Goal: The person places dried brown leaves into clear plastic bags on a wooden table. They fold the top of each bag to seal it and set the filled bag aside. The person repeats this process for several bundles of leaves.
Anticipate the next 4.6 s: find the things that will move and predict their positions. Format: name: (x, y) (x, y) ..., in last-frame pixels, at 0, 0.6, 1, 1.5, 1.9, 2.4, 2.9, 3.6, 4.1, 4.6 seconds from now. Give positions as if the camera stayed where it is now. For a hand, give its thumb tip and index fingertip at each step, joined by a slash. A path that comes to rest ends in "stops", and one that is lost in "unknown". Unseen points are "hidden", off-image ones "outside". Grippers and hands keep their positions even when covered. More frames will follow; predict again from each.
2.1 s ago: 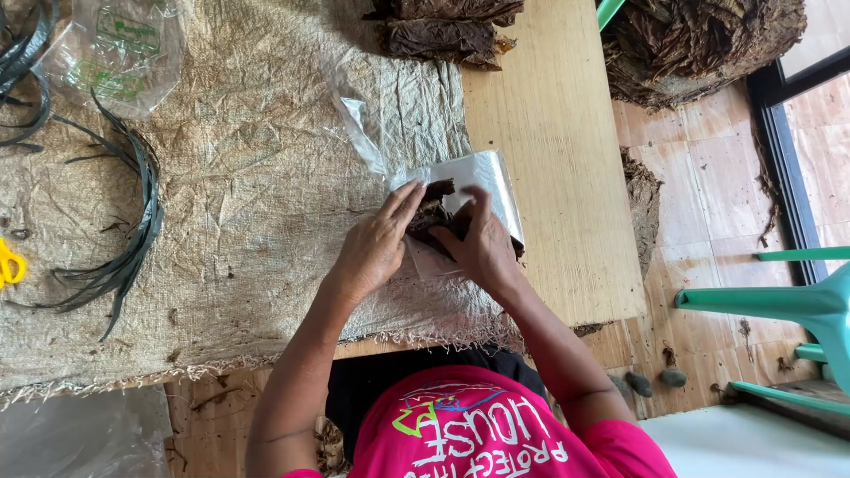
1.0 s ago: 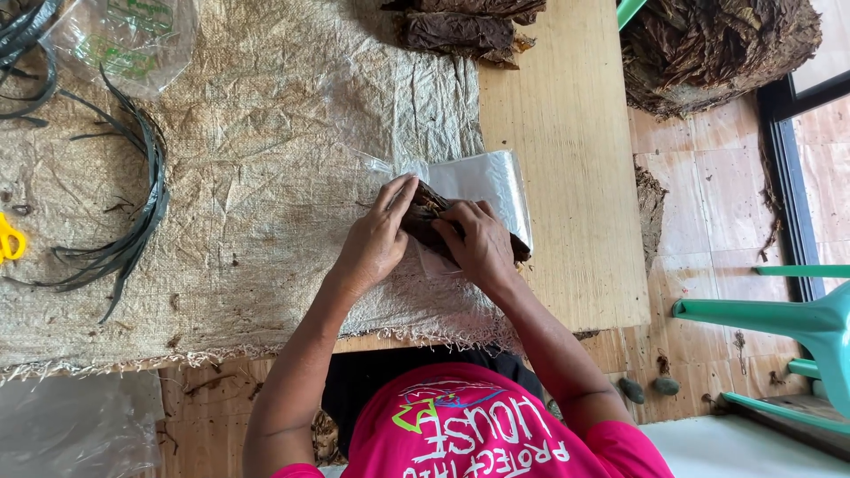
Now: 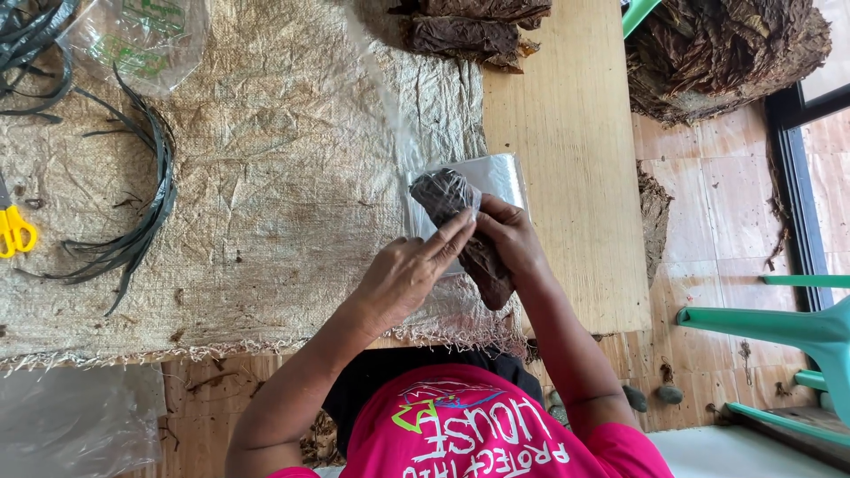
rolled bundle of dried brown leaves: (465, 236) (443, 236) (441, 232) (416, 226) (442, 213) (460, 212) (448, 216) (449, 216) (443, 219) (435, 209)
clear plastic bag: (418, 153) (400, 172) (416, 178) (432, 229) (460, 220) (481, 224) (468, 231) (466, 229) (460, 227) (454, 218)
left hand: (424, 249)/(473, 219) (451, 275)/(500, 232) (435, 284)/(485, 240) (472, 335)/(530, 303) (512, 357)/(547, 336) (400, 193)/(397, 202) (451, 204)/(353, 149) (437, 207)/(395, 173) (397, 193)/(393, 175) (441, 204)/(436, 201)
right hand: (464, 214)/(456, 206) (446, 261)/(443, 214) (467, 238)/(460, 233) (433, 234)/(434, 201) (460, 227)/(470, 188) (475, 253)/(472, 212) (450, 235)/(456, 202) (464, 243)/(469, 203) (448, 232)/(457, 203) (452, 227)/(459, 195)

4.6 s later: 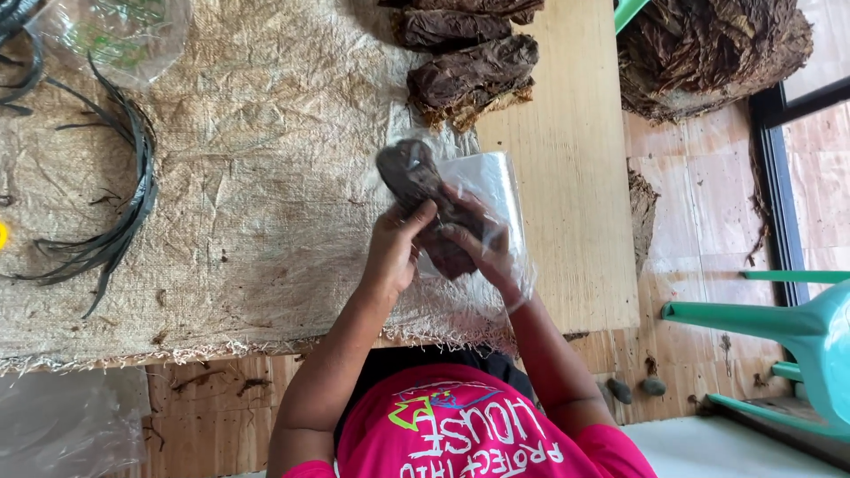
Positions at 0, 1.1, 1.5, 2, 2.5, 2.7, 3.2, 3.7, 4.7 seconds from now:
rolled bundle of dried brown leaves: (425, 210) (380, 179) (373, 176) (355, 169) (375, 186) (413, 189) (465, 249) (471, 296) (483, 314)
clear plastic bag: (445, 219) (392, 181) (386, 179) (363, 169) (386, 188) (424, 193) (465, 252) (468, 285) (478, 301)
left hand: (431, 205)/(426, 202) (360, 162)/(370, 158) (348, 160)/(356, 154) (353, 168)/(334, 153) (344, 171)/(366, 172) (353, 195)/(443, 226) (487, 244)/(491, 229) (474, 228)/(480, 257) (486, 238)/(481, 267)
right hand: (442, 228)/(449, 195) (472, 233)/(481, 217) (523, 210)/(533, 211) (465, 220)/(462, 152) (487, 203)/(473, 205) (495, 205)/(477, 200) (441, 188)/(431, 179) (442, 156)/(443, 130) (481, 135)/(484, 130)

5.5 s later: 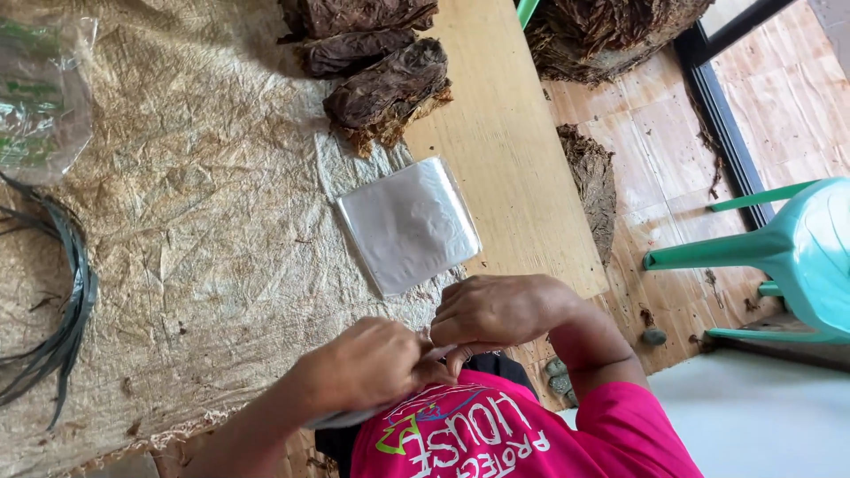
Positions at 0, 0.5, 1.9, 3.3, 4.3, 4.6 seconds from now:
rolled bundle of dried brown leaves: hidden hidden (397, 190) (382, 316) (381, 328) (374, 309)
clear plastic bag: (428, 348) (438, 322) (393, 194) (380, 310) (380, 323) (372, 307)
left hand: (459, 380)/(399, 391) (439, 330)/(427, 320) (373, 223)/(369, 221) (362, 237)/(355, 234) (368, 242)/(369, 240) (338, 236)/(322, 222)
right hand: (451, 373)/(436, 358) (463, 317)/(456, 323) (393, 228)/(380, 223) (372, 235)/(364, 222) (385, 212)/(383, 210) (371, 317)/(355, 234)

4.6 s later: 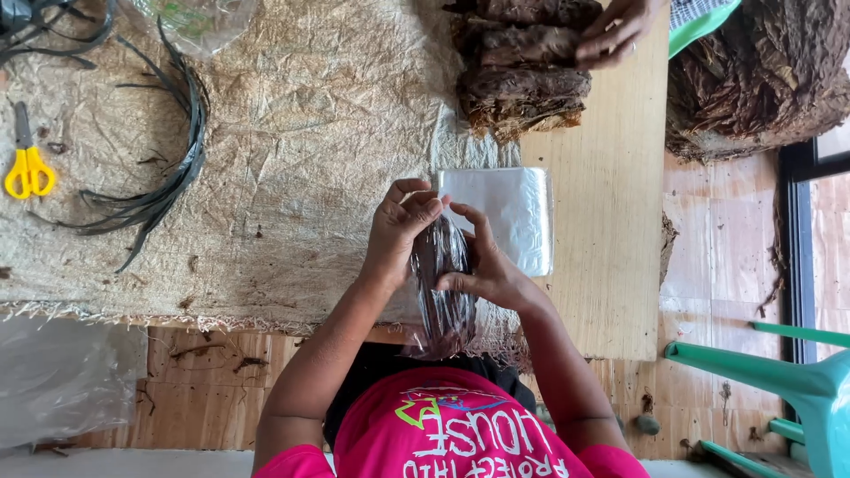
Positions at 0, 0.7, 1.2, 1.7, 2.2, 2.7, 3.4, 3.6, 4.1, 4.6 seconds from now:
rolled bundle of dried brown leaves: (444, 285) (447, 209) (466, 219) (459, 230) (468, 239) hidden hidden hidden hidden hidden
clear plastic bag: (442, 283) (445, 207) (461, 220) (455, 231) (466, 242) hidden hidden hidden hidden hidden
left hand: (440, 205)/(427, 187) (442, 207)/(427, 182) (403, 166)/(405, 158) (396, 176)/(391, 175) (447, 247)/(433, 210) outside (439, 152)/(440, 142) (465, 189)/(456, 168) (486, 249)/(482, 215) (479, 234)/(466, 235)
right hand: (439, 292)/(451, 210) (454, 270)/(471, 191) (477, 266)/(486, 224) (479, 268)/(484, 230) (516, 245)/(516, 220) (547, 230)/(540, 219) (532, 236)/(531, 227) (540, 239)/(549, 224) (505, 249)/(547, 233) (479, 279)/(473, 269)

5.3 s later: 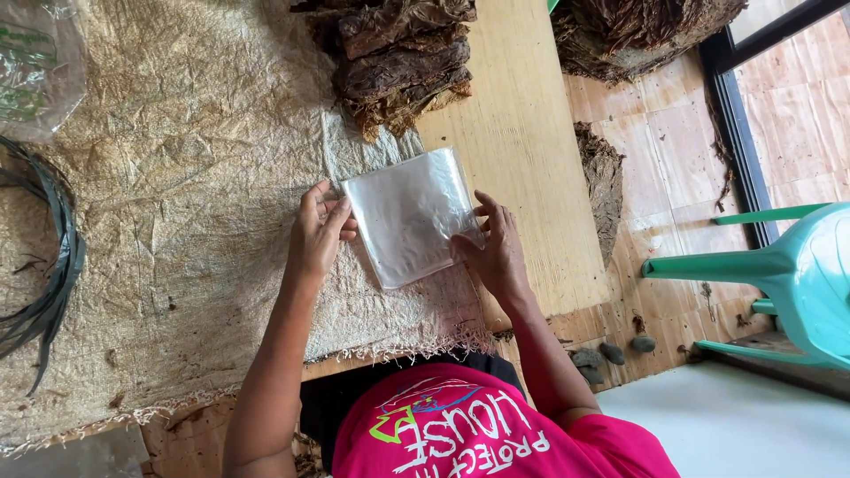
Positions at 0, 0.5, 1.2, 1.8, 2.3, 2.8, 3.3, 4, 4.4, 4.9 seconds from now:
flat stack of clear plastic bags: (413, 218) (422, 206) (434, 208) (442, 206) stops
clear plastic bag: hidden hidden hidden (418, 240) (427, 233) (431, 224) (424, 224) (416, 238) (426, 234) (418, 229)
left hand: (342, 197)/(322, 186) (382, 188)/(363, 162) (432, 280)/(445, 252) (427, 222)/(415, 221) (419, 221)/(415, 221) (410, 211)/(410, 210) (412, 214)/(416, 211) (406, 215)/(412, 214) (407, 223)/(437, 216) (400, 204)/(418, 223)
right hand: (453, 240)/(478, 197) (453, 240)/(484, 192) (493, 222)/(497, 208) (427, 260)/(422, 259) (449, 240)/(460, 240) (453, 203)/(456, 200) (441, 199)/(442, 201) (437, 234)/(436, 225) (451, 249)/(472, 232) (447, 251)/(432, 251)

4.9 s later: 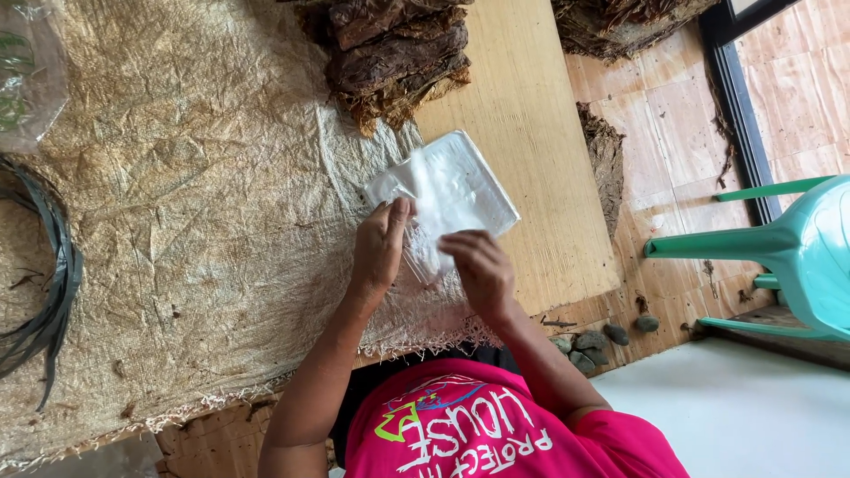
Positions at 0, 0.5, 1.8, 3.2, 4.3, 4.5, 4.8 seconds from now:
clear plastic bag: (420, 226) (425, 230) (400, 237) (309, 319) (190, 183) (251, 182) (254, 193)
left hand: (401, 202)/(419, 219) (422, 209)/(413, 237) (382, 230)/(384, 235) (236, 290)/(259, 298) (267, 264)/(275, 261) (326, 262)/(331, 248) (357, 322)/(310, 234)
right hand: (450, 248)/(436, 248) (459, 222)/(478, 200) (435, 224)/(428, 203) (380, 328)/(368, 306) (438, 232)/(433, 208) (420, 244)/(413, 222) (411, 251)/(404, 231)

